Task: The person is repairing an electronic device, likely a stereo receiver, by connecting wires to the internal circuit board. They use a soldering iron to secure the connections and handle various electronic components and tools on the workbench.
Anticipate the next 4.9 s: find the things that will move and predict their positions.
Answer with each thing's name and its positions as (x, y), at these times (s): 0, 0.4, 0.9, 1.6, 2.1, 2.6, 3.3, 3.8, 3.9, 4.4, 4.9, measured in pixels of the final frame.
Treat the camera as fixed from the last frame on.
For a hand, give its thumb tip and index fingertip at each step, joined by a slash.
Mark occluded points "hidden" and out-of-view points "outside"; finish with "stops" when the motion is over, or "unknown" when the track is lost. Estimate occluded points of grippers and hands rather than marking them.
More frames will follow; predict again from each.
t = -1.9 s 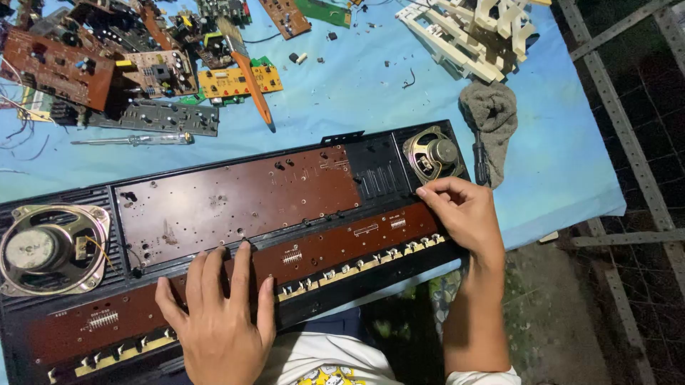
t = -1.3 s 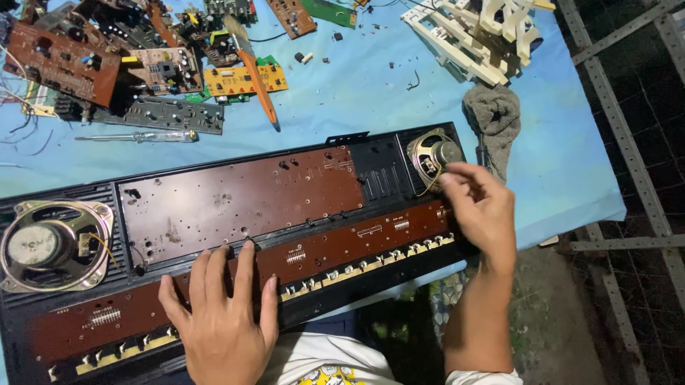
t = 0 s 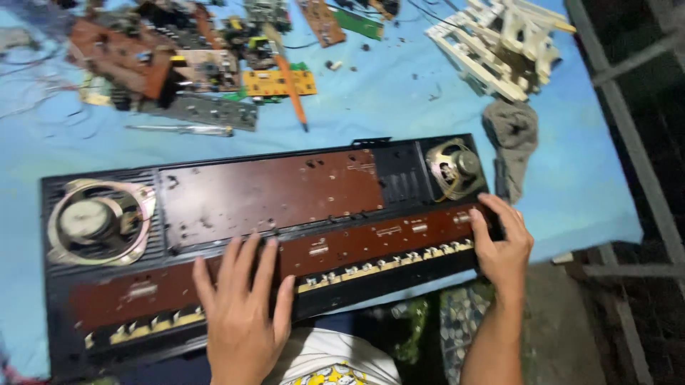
short thin white wire: hidden hidden hidden hidden hidden (24, 102) outside (104, 278) (110, 286) (145, 330) (134, 342)
left hand: (290, 283)/(271, 240) (256, 309)/(246, 276) (188, 364)/(176, 335) (134, 349)/(118, 324) (134, 346)/(126, 320) (138, 347)/(124, 323) (57, 369)/outside (125, 346)/(103, 313) (124, 340)/(124, 313) (147, 354)/(148, 334) (131, 364)/(127, 347)
right hand: (475, 215)/(483, 199) (481, 210)/(482, 200) (371, 168)/(362, 156) (10, 123)/outside (41, 132)/(30, 119) (42, 128)/(61, 122) (31, 218)/outside (130, 285)/(108, 269) (145, 282)/(122, 269) (158, 311)/(144, 302) (155, 336)/(144, 331)

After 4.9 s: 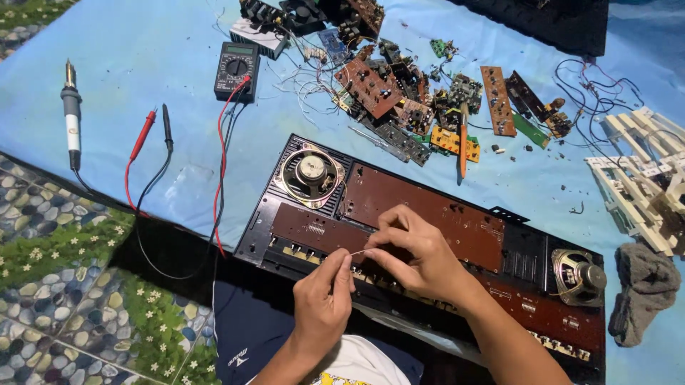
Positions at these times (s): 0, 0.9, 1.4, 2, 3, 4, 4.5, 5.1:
short thin white wire: (359, 252) (495, 200) (541, 237) (552, 260) (545, 269) (547, 267) (628, 293) (456, 339)
left hand: (347, 266)/(351, 254) (294, 257)/(300, 250) (339, 266)/(344, 261) (387, 279)/(391, 272) (383, 285)/(392, 270) (383, 289)/(392, 272) (381, 289)/(391, 273) (448, 361)/(449, 326)
right hand: (373, 256)/(371, 249) (503, 204)/(504, 202) (559, 248)/(557, 242) (566, 271)/(567, 266) (558, 278)/(558, 273) (565, 285)/(567, 280) (637, 307)/(641, 305) (465, 350)/(467, 343)

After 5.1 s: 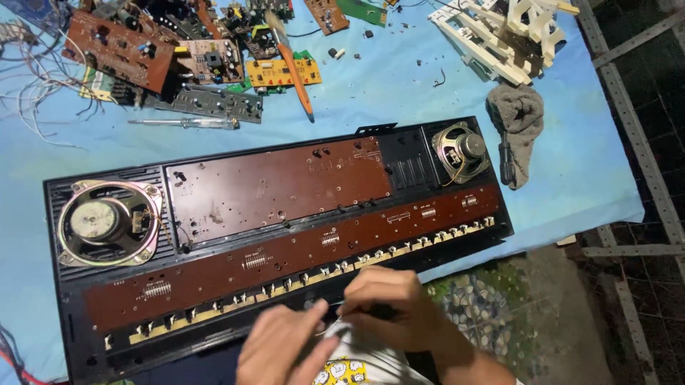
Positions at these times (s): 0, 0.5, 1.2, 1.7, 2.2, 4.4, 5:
short thin white wire: (333, 320) (328, 325) (326, 333) (337, 326) (348, 316) (355, 326) hidden
left hand: (338, 340)/(324, 308) (316, 330)/(311, 327) (316, 335)/(312, 330) (317, 338)/(314, 334) (290, 348)/(285, 326) unknown
right hand: (346, 324)/(344, 317) (353, 324)/(350, 320) (343, 334)/(341, 329) (365, 319)/(366, 319) (361, 314)/(364, 316) (371, 319)/(374, 318) (348, 343)/(349, 334)

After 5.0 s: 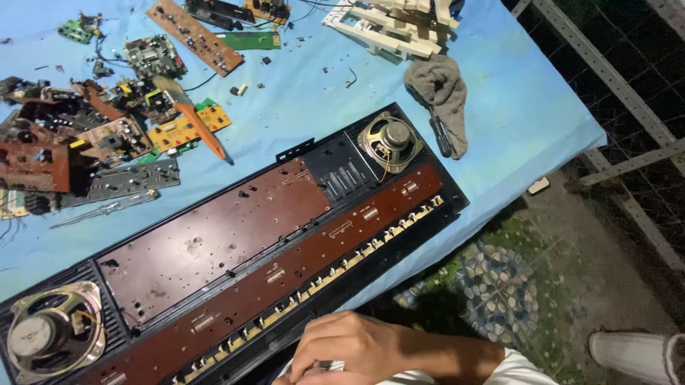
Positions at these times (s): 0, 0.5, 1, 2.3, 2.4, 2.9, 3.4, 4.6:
right hand: (303, 384)/(300, 375) (309, 295)/(303, 293) (248, 128)/(244, 124) outside outside outside outside outside

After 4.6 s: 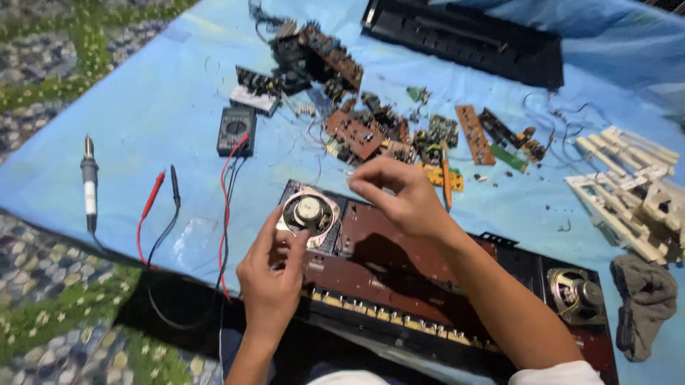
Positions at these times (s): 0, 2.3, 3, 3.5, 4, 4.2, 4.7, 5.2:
longer white wire: (340, 176) outside outside outside (399, 380) (404, 376) (414, 378) outside
left hand: (305, 240)/(286, 211) outside unknown
right hand: (355, 189)/(350, 187) outside outside outside outside outside/(461, 384) outside/(456, 384) outside/(490, 380)

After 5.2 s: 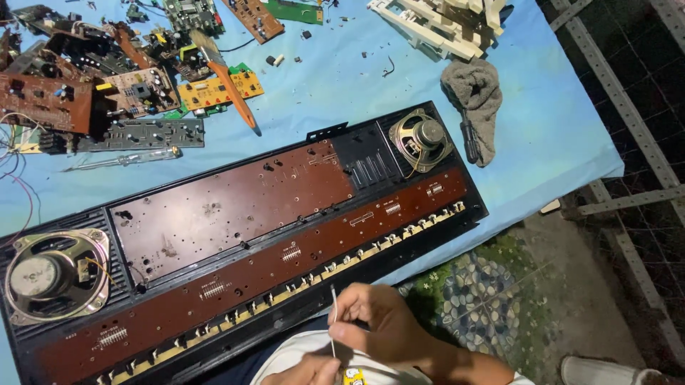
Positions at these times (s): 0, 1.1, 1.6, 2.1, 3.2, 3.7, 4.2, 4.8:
longer white wire: (334, 321) (361, 290) (334, 272) (354, 246) (405, 166) (386, 163) (385, 163) (370, 176)
left hand: (328, 360)/(333, 370) (348, 335)/(350, 341) (340, 323)/(340, 315) (353, 324)/(349, 315) (245, 299)/(239, 293) (246, 292)/(234, 279) stops
right hand: (336, 334)/(338, 326) (371, 269)/(365, 257) (352, 320)/(348, 306) (361, 296)/(361, 300) (413, 194)/(414, 187) (406, 197)/(406, 187) (402, 197)/(402, 192) (397, 201)/(397, 195)

